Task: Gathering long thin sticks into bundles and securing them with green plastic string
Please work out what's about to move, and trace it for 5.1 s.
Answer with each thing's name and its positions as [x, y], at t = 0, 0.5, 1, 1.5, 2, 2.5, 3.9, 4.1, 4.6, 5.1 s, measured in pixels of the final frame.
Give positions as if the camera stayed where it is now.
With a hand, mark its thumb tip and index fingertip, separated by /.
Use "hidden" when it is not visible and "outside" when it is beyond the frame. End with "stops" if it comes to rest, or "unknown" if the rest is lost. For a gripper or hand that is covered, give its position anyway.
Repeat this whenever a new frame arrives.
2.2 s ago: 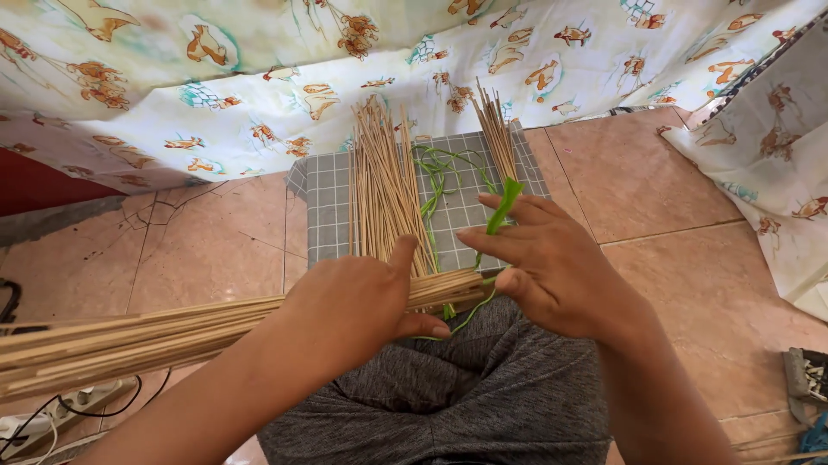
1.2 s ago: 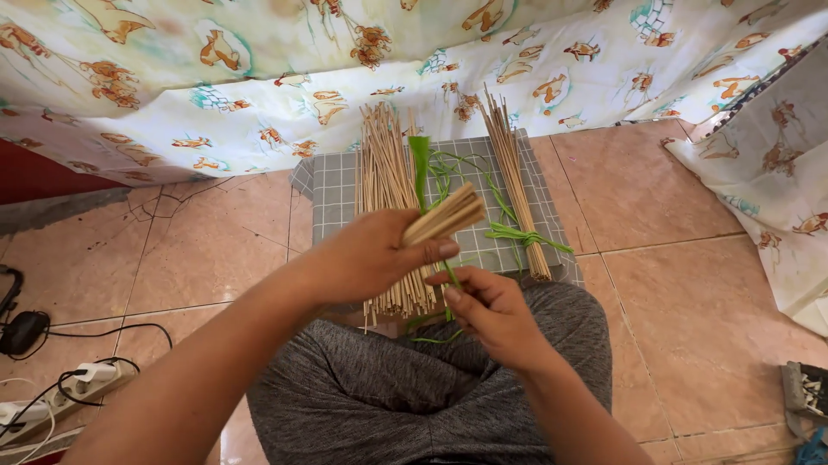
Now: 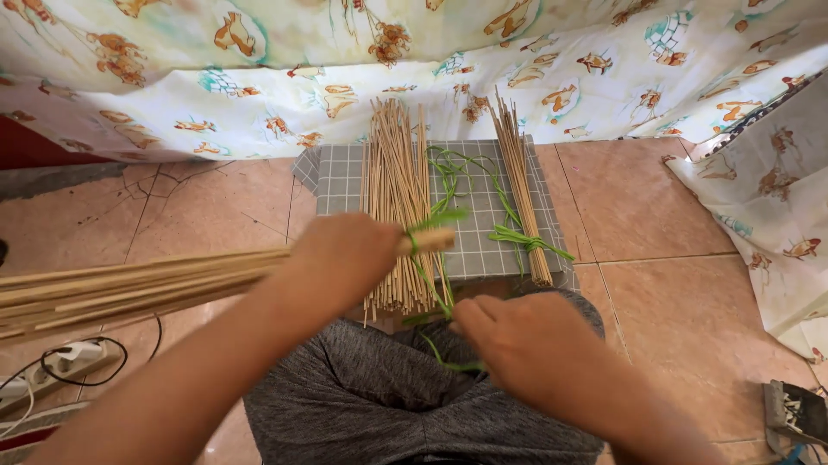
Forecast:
bundle of long thin sticks: [213, 278] [254, 317] [255, 304] [246, 290] [245, 291] [253, 300] [239, 327] [249, 355] [379, 372] [411, 335]
green plastic string: [424, 274] [464, 296] [480, 331] [470, 340] [465, 338] [471, 341] [439, 317] [458, 320] [456, 271] [455, 254]
left hand: [374, 257]/[428, 235] [436, 305]/[414, 297] [443, 321]/[417, 315] [433, 322]/[410, 328] [424, 321]/[406, 327] [421, 320]/[407, 321] [403, 319]/[391, 309] [450, 347]/[428, 328] [449, 251]/[440, 262] [450, 240]/[454, 239]
right hand: [475, 327]/[481, 323] [461, 312]/[449, 311] [488, 267]/[478, 267] [506, 286]/[489, 274] [505, 271]/[479, 257] [487, 285]/[472, 278] [476, 305]/[465, 297] [482, 300]/[465, 292] [472, 279]/[468, 283] [461, 239]/[465, 262]

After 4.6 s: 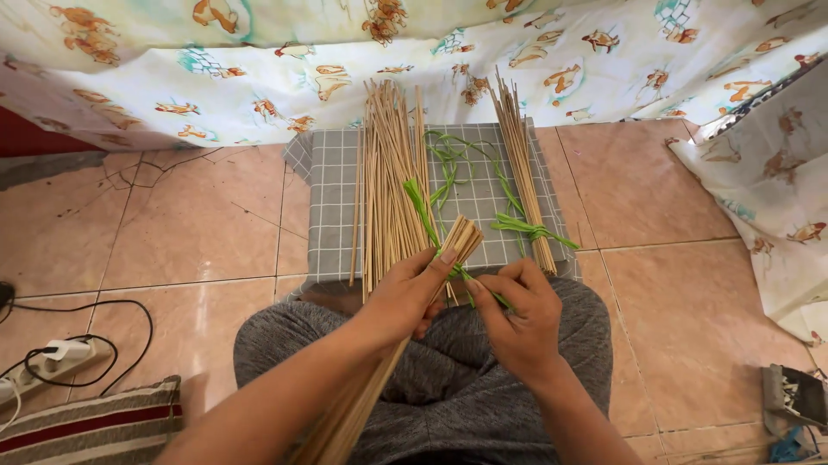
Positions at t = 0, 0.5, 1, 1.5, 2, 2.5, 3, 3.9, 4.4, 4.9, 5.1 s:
bundle of long thin sticks: [375, 375] [407, 333] [414, 304] [414, 313] [413, 314] [418, 311] [421, 313] [404, 300] [402, 304] [457, 323] [566, 205]
green plastic string: [455, 269] [453, 247] [442, 225] [445, 231] [451, 231] [450, 240] [451, 240] [430, 227] [424, 232] [559, 186] [548, 203]
left hand: [448, 249]/[437, 257] [448, 234]/[451, 232] [434, 215]/[439, 205] [439, 221]/[442, 220] [457, 234]/[455, 222] [452, 226]/[456, 224] [455, 237]/[452, 254] [423, 202]/[433, 212] [419, 206]/[424, 216] [391, 214]/[408, 197] [329, 193]/[346, 185]
right hand: [473, 278]/[468, 282] [459, 234]/[463, 258] [455, 227]/[456, 224] [461, 224]/[464, 220] [451, 237]/[451, 231] [464, 217]/[453, 232] [476, 215]/[467, 204] [453, 236]/[452, 233] [449, 262]/[440, 246] [554, 229]/[545, 219] [652, 255]/[666, 248]

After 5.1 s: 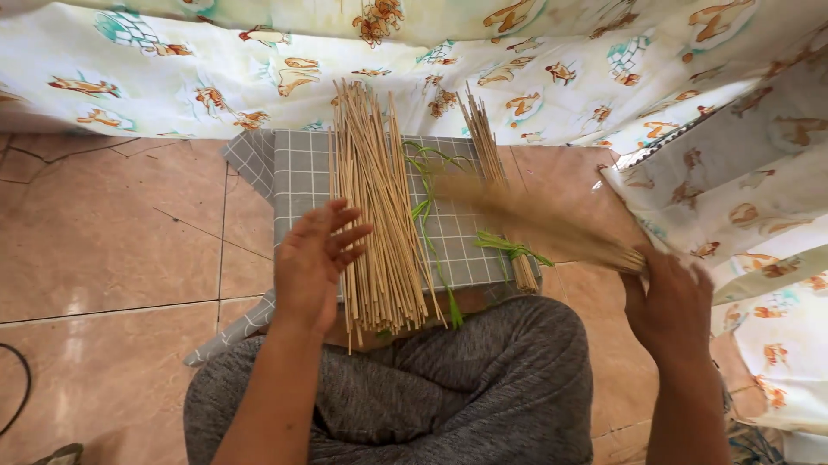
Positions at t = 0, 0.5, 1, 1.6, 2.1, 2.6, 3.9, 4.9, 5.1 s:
bundle of long thin sticks: [550, 226] [534, 195] [500, 182] [470, 178] stops
green plastic string: [552, 226] [524, 255] [502, 278] [495, 264] [490, 253] stops
bundle of long thin sticks: hidden hidden hidden hidden hidden [347, 216] [336, 219] [363, 193] [345, 163]
left hand: [330, 214]/[345, 204] [363, 232]/[367, 229] [386, 242]/[386, 238] [367, 242]/[342, 232] [378, 251]/[328, 230] [363, 252]/[328, 224] [346, 218]/[342, 223] [400, 225]/[386, 216] [384, 189]/[373, 185]
right hand: [625, 273]/[637, 267] [532, 274]/[551, 250] [498, 248]/[506, 218] [469, 251]/[480, 228] [462, 255]/[473, 233] stops

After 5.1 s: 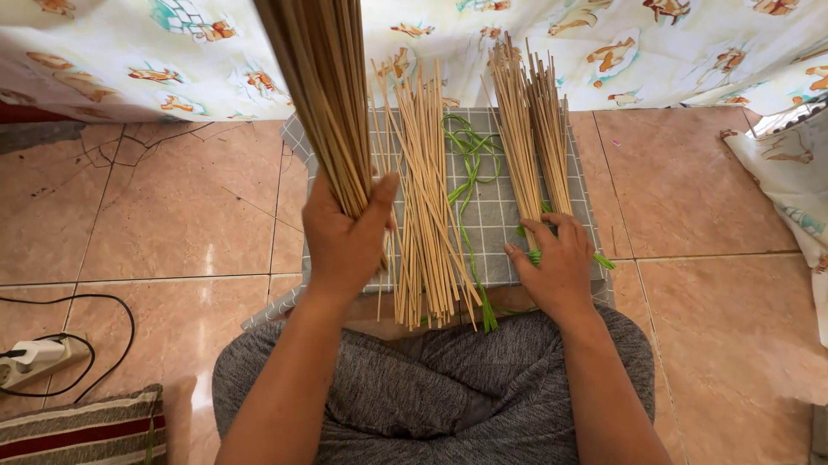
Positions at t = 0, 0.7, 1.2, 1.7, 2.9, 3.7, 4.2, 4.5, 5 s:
bundle of long thin sticks: [342, 142] [321, 126] [339, 123] [359, 121] [424, 192] [416, 186] [408, 176] [381, 170] [343, 164]
left hand: [387, 173]/[378, 167] [354, 150]/[354, 154] [362, 148]/[359, 163] [371, 158]/[371, 162] [436, 238]/[447, 246] [430, 237]/[440, 233] [423, 237]/[435, 234] [407, 228]/[418, 228] [375, 211]/[383, 219]
right hand: [509, 246]/[523, 224] [507, 245]/[522, 224] [505, 246]/[522, 224] [506, 244]/[522, 222] [435, 210]/[434, 222] [428, 207]/[429, 218] [439, 199]/[438, 214] [455, 194]/[450, 203] [453, 185]/[450, 194]

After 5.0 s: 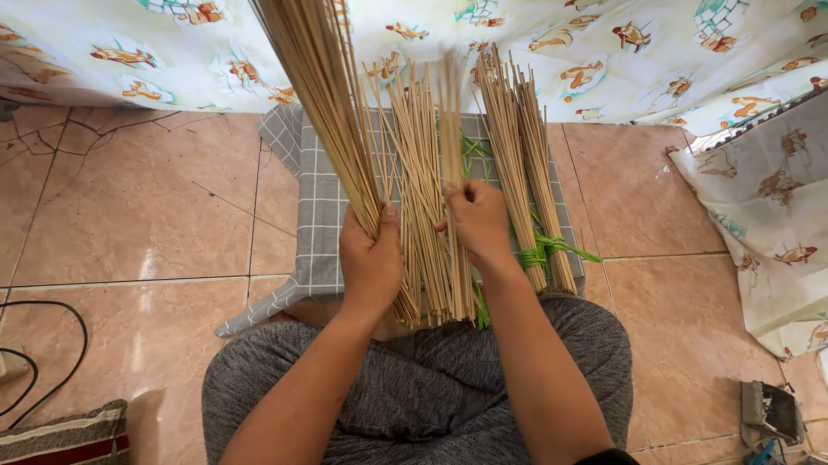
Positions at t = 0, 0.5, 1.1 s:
bundle of long thin sticks: [352, 161] [358, 148] [303, 135]
small bunch of thin sticks: [454, 187] [434, 201] hidden
left hand: [384, 209]/[390, 217] [391, 202]/[391, 208] [377, 177]/[363, 173]
right hand: [450, 185]/[445, 194] [423, 190]/[436, 178] [487, 232]/[492, 224]

